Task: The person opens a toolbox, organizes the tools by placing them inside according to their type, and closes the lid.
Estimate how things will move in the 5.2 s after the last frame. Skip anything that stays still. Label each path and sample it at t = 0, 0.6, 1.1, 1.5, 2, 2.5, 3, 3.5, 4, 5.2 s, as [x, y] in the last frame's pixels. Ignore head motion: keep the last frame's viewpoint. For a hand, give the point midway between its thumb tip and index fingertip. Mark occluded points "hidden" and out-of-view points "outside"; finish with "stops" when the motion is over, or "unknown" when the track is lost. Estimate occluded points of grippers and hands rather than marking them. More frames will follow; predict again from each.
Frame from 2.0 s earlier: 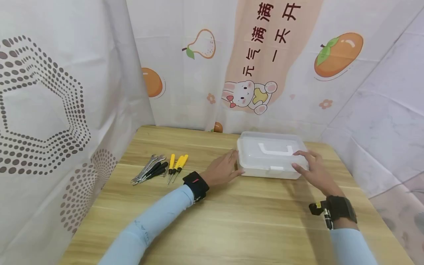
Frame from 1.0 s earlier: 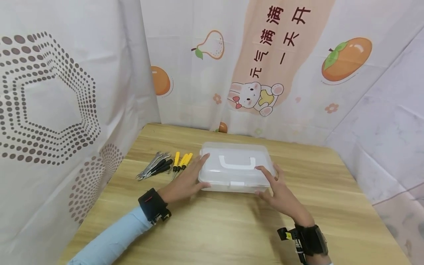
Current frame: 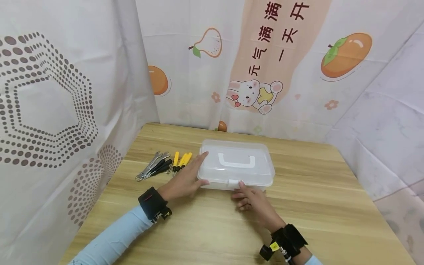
left hand: [212, 167] [211, 167] [211, 168] [211, 168] [212, 167] [211, 168] [209, 166] [209, 163] [206, 172] [206, 178]
right hand: [241, 189] [241, 187] [242, 187] [242, 191] [240, 202] [247, 203] [272, 178] [276, 180] [282, 163] [274, 139]

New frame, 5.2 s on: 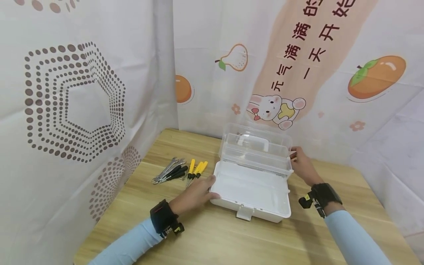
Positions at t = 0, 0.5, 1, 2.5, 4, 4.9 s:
left hand: [222, 188] [222, 188] [223, 189] [167, 176] [188, 189] [187, 184]
right hand: [293, 155] [287, 166] [287, 170] [290, 198] stops

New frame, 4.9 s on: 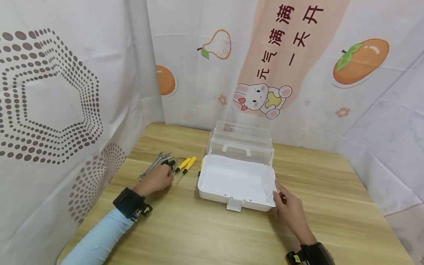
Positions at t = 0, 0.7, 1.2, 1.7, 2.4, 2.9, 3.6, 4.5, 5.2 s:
yellow-handled screwdriver: [182, 166] [179, 164] [183, 159] [187, 157] [191, 156] [192, 156] [194, 159] [196, 159] [199, 159]
left hand: [173, 180] [171, 177] [175, 171] [178, 169] [181, 168] [182, 166] [183, 167] stops

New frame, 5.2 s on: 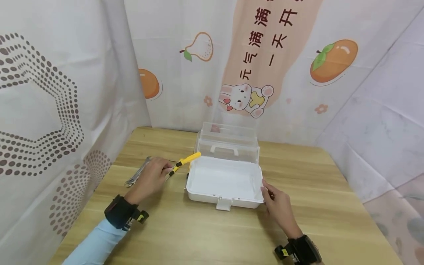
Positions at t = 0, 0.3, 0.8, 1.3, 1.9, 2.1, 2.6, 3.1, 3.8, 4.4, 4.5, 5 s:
yellow-handled screwdriver: [186, 160] [186, 160] [187, 160] [190, 160] [190, 163] [191, 161] [193, 163] [194, 164] [198, 165] [201, 168] [201, 167] [206, 172]
left hand: [173, 170] [174, 170] [175, 170] [178, 171] [178, 172] [178, 172] [180, 172] [182, 173] [185, 174] [188, 175] [188, 176] [193, 179]

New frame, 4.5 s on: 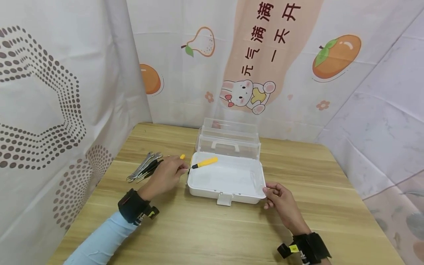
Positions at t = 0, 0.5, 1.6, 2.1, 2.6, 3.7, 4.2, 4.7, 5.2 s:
yellow-handled screwdriver: [203, 163] [208, 168] [210, 170] [212, 173] [214, 176] [217, 183] stops
yellow-handled screwdriver: [182, 157] [182, 157] [182, 157] [182, 157] [182, 157] [182, 157] [182, 157] [182, 157] [178, 165]
left hand: [190, 171] [194, 175] [198, 177] [199, 178] [201, 179] [204, 182] [204, 184] [200, 174] [174, 176]

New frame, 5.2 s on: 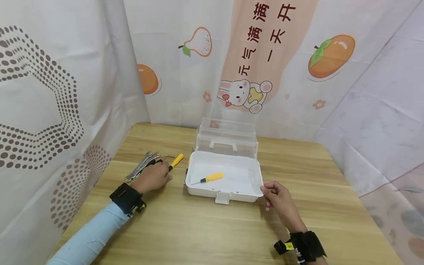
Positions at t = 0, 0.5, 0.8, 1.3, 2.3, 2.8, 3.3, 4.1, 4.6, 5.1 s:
yellow-handled screwdriver: [175, 163] [174, 167] [173, 167] [175, 156] [180, 155] [179, 156] [180, 155] [184, 157] [187, 157] [189, 156]
left hand: [173, 176] [166, 178] [164, 177] [165, 167] [171, 166] [173, 165] [172, 166] [176, 167] stops

